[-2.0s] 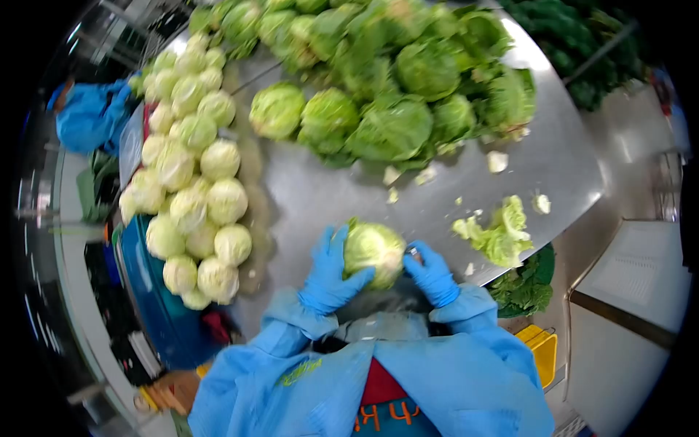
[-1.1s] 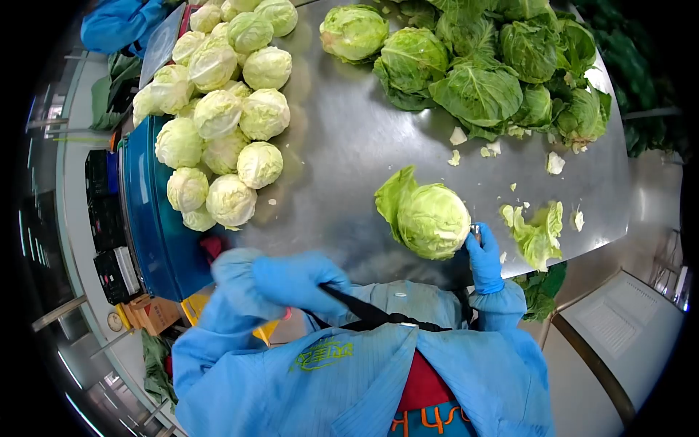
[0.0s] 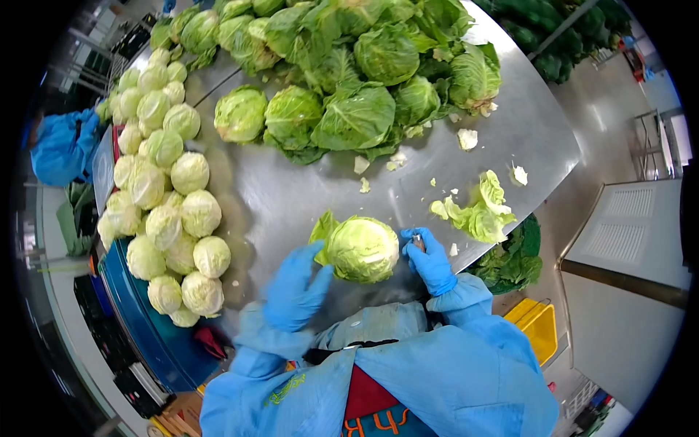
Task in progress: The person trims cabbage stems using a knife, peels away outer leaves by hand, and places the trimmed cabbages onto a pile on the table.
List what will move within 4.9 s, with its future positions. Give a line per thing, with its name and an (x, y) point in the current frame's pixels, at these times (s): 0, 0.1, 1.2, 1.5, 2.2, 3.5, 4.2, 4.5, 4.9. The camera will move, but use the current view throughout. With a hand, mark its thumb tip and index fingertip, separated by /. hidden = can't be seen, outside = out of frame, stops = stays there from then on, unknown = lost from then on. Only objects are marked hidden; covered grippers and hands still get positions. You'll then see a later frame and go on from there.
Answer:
pale green cabbage: (362, 249) (365, 248) (347, 240) (347, 240) (350, 245) (365, 249) (353, 252) (308, 261) (353, 257)
curved knife: (417, 240) (414, 241) (352, 228) (382, 238) (378, 197) (378, 239) (378, 212) (453, 211) (392, 232)
pale cabbage leaf: hidden hidden hidden hidden hidden hidden hidden (426, 202) (465, 180)
green cabbage leaf: hidden hidden hidden hidden hidden hidden hidden (408, 248) (432, 232)
left hand: (336, 279)/(322, 250) (366, 264)/(344, 221) (374, 259)/(327, 212) (373, 259)/(321, 219) (365, 271)/(324, 222) (391, 268)/(355, 223) (376, 278)/(336, 231) (306, 284)/(284, 243) (353, 290)/(337, 223)
right hand: (406, 243)/(405, 237) (406, 242)/(405, 240) (363, 245)/(379, 246) (379, 218)/(378, 243) (375, 204)/(381, 196) (384, 256)/(389, 259) (379, 234)/(384, 218) (437, 214)/(450, 203) (380, 236)/(379, 223)

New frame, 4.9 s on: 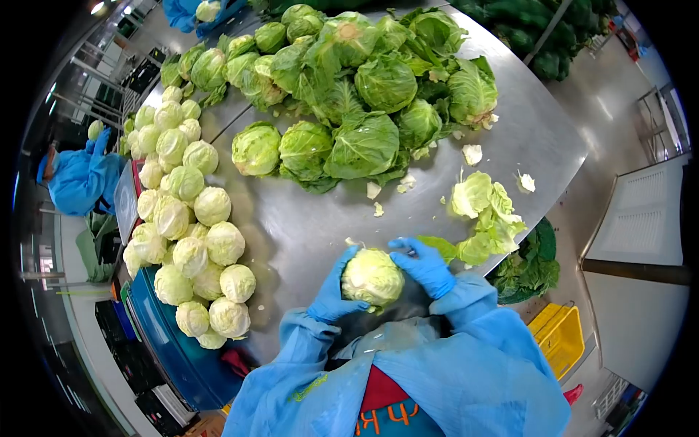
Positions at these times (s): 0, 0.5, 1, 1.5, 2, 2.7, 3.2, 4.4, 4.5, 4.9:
pale green cabbage: (371, 277) (366, 271) (364, 266) (361, 264) (357, 272) (345, 270) (336, 257) (351, 251) (352, 251) (356, 247)
curved knife: (406, 251) (385, 264) (427, 267) (364, 270) (418, 270) (426, 219) (410, 224) (381, 236) (368, 239) (405, 238)
green cabbage leaf: (439, 248) (439, 248) (439, 248) (439, 248) (439, 248) (458, 231) (457, 239) hidden hidden hidden
light green cabbage leaf: hidden hidden (404, 273) (408, 254) (408, 254) (404, 245) (427, 222) hidden hidden hidden
left hand: (371, 307)/(354, 247) (367, 274)/(346, 247) (355, 258)/(351, 244) (350, 264)/(347, 255) (353, 266)/(342, 249) (324, 275)/(334, 261) (345, 281)/(310, 242) (372, 271)/(328, 234) (373, 271)/(331, 232) (371, 268)/(330, 228)
right hand: (396, 256)/(394, 244) (387, 293)/(386, 260) (417, 267)/(423, 261) (368, 286)/(370, 265) (398, 275)/(402, 261) (421, 241)/(430, 218) (390, 237)/(396, 215) (374, 256)/(377, 232) (368, 258)/(369, 235) (393, 240)/(399, 236)

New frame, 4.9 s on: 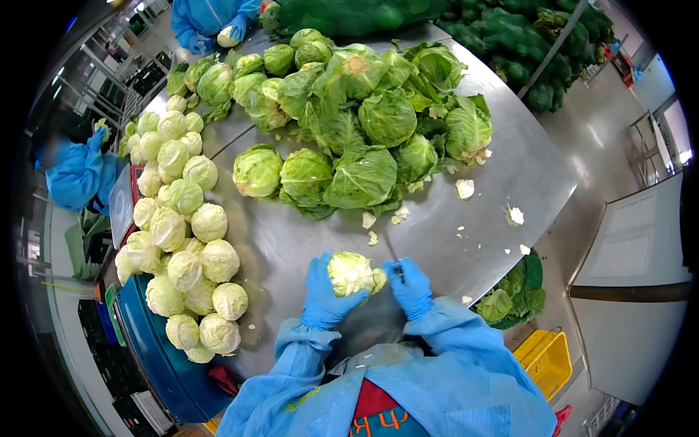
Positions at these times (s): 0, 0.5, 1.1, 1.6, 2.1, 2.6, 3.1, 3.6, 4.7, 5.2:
pale green cabbage: (351, 274) (335, 279) (336, 275) (326, 292) (365, 276) (377, 280) (380, 277) (386, 280) (351, 287) (346, 289)
curved knife: (398, 268) (355, 276) (366, 234) (385, 256) (407, 280) (415, 267) (432, 280) (413, 277) (383, 274) (399, 264)
pale cabbage leaf: hidden hidden hidden (361, 254) (429, 235) stops
left hand: (365, 294)/(327, 255) (343, 297)/(315, 257) (342, 298)/(315, 254) (330, 320)/(309, 270) (378, 303)/(342, 261) (394, 306)/(360, 268) (397, 301)/(359, 264) (403, 301)/(369, 271) (363, 302)/(330, 273) (350, 300)/(319, 275)
right hand: (386, 269)/(392, 265) (360, 286)/(372, 287) (360, 249)/(360, 259) (388, 246)/(389, 247) (389, 284)/(394, 271) (397, 285)/(403, 288) (417, 278)/(421, 267) (393, 302)/(411, 288) (366, 293)/(374, 273) (417, 265)/(421, 262)

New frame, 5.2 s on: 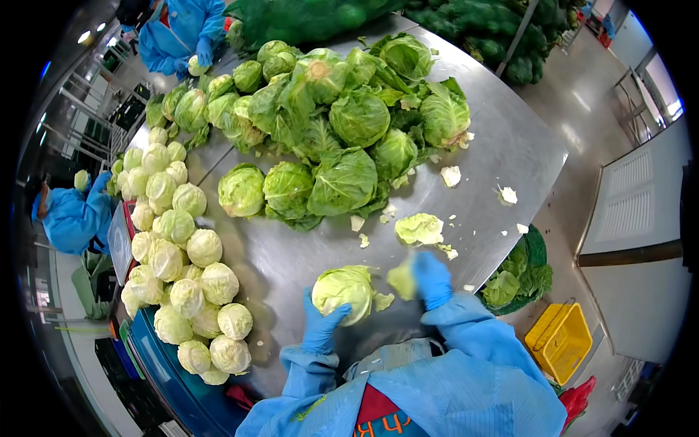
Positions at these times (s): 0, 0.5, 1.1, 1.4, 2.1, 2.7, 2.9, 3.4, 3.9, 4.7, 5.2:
pale green cabbage: (343, 295) (358, 287) (382, 288) (381, 288) (389, 278) (383, 282) (383, 282) (385, 280) (381, 278) (369, 295) (374, 299)
curved knife: (392, 264) (407, 251) (414, 289) (393, 298) (415, 275) (396, 286) (393, 279) (395, 271) (399, 257) (446, 232) (379, 276)
small pale cabbage leaf: (403, 279) (443, 259) stops
left hand: (347, 305)/(315, 285) (367, 300)/(316, 277) (395, 315)/(360, 271) (398, 310)/(355, 274) (415, 292)/(374, 258) (406, 302)/(363, 266) (405, 301)/(364, 267) (411, 299)/(366, 263) (406, 300)/(361, 264) (379, 314)/(358, 270) (386, 317)/(364, 277)
right hand: (412, 261)/(415, 258) (397, 268)/(395, 257) (411, 289)/(417, 294) (400, 311)/(413, 313) (409, 274)/(423, 281) (401, 296)/(409, 302) (401, 288)/(409, 294) (401, 279)/(411, 290) (397, 273)/(401, 252) (429, 235)/(428, 231) (366, 285)/(366, 278)

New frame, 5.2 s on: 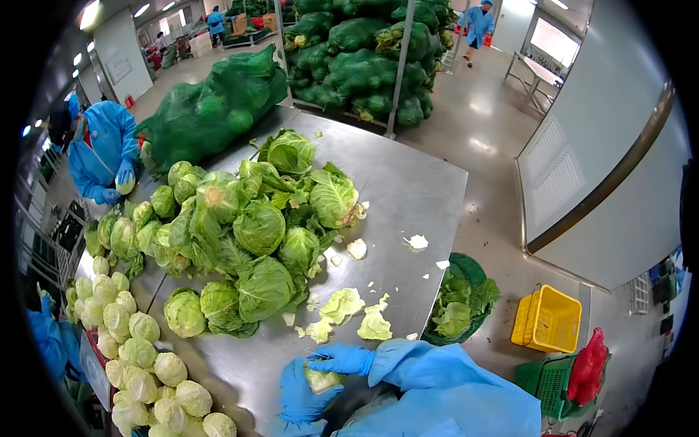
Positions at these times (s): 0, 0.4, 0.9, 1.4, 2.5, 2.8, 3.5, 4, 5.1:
pale green cabbage: (322, 377) (316, 381) (304, 389) (295, 393) (298, 379) (305, 386) (266, 376) (301, 372) (308, 373)
curved knife: (321, 357) (328, 357) (336, 356) (333, 344) (336, 327) (358, 309) (314, 339) (446, 295) (347, 337)
light green cabbage leaf: hidden hidden hidden (324, 356) (346, 307) (346, 307) (346, 307) hidden hidden
large pale cabbage leaf: hidden hidden hidden hidden (328, 360) (348, 350) (343, 311) (434, 253) (433, 252)
left hand: (340, 388)/(306, 362) (329, 394)/(293, 370) (311, 394)/(271, 379) (298, 405)/(286, 387) (306, 397)/(279, 367) (294, 397)/(295, 367) (259, 398)/(264, 370) (298, 384)/(280, 361) (313, 390)/(284, 368)
right hand: (311, 368)/(312, 362) (357, 330)/(358, 322) (325, 364)/(324, 352) (331, 346)/(332, 337) (326, 343)/(325, 344) (347, 317)/(346, 319) (305, 349)/(303, 335) (431, 296)/(436, 286) (342, 349)/(335, 348)

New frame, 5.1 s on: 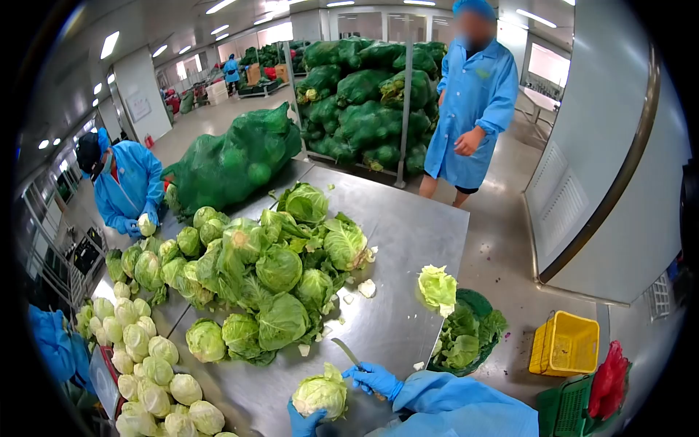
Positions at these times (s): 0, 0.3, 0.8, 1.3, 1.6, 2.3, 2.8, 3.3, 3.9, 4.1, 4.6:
pale green cabbage: (320, 397) (320, 397) (305, 402) (296, 400) (307, 399) (316, 401) (320, 412) (307, 405) (324, 395) stops
curved knife: (356, 363) (348, 361) (351, 360) (331, 367) (333, 374) (324, 373) (348, 364) (308, 401) (356, 382) (342, 394) (337, 391)
torn cabbage leaf piece: hidden hidden hidden hidden hidden (346, 393) (342, 378) (368, 325) stops
left hand: (323, 411)/(297, 393) (323, 410)/(298, 391) (294, 418)/(299, 399) (291, 418)/(291, 398) (310, 415)/(293, 396) (328, 419)/(289, 392) (303, 413)/(307, 401) (290, 407)/(300, 395) (349, 405)/(303, 382) (348, 410)/(304, 382) (352, 404)/(304, 386)
right hand: (351, 372)/(345, 373) (344, 373)/(339, 374) (343, 372)/(341, 374) (324, 382)/(322, 378) (326, 385)/(323, 379) (328, 389)/(320, 378) (348, 368)/(343, 360) (323, 410)/(311, 393) (353, 383)/(360, 390) (346, 396)/(359, 402) (343, 394)/(356, 401)

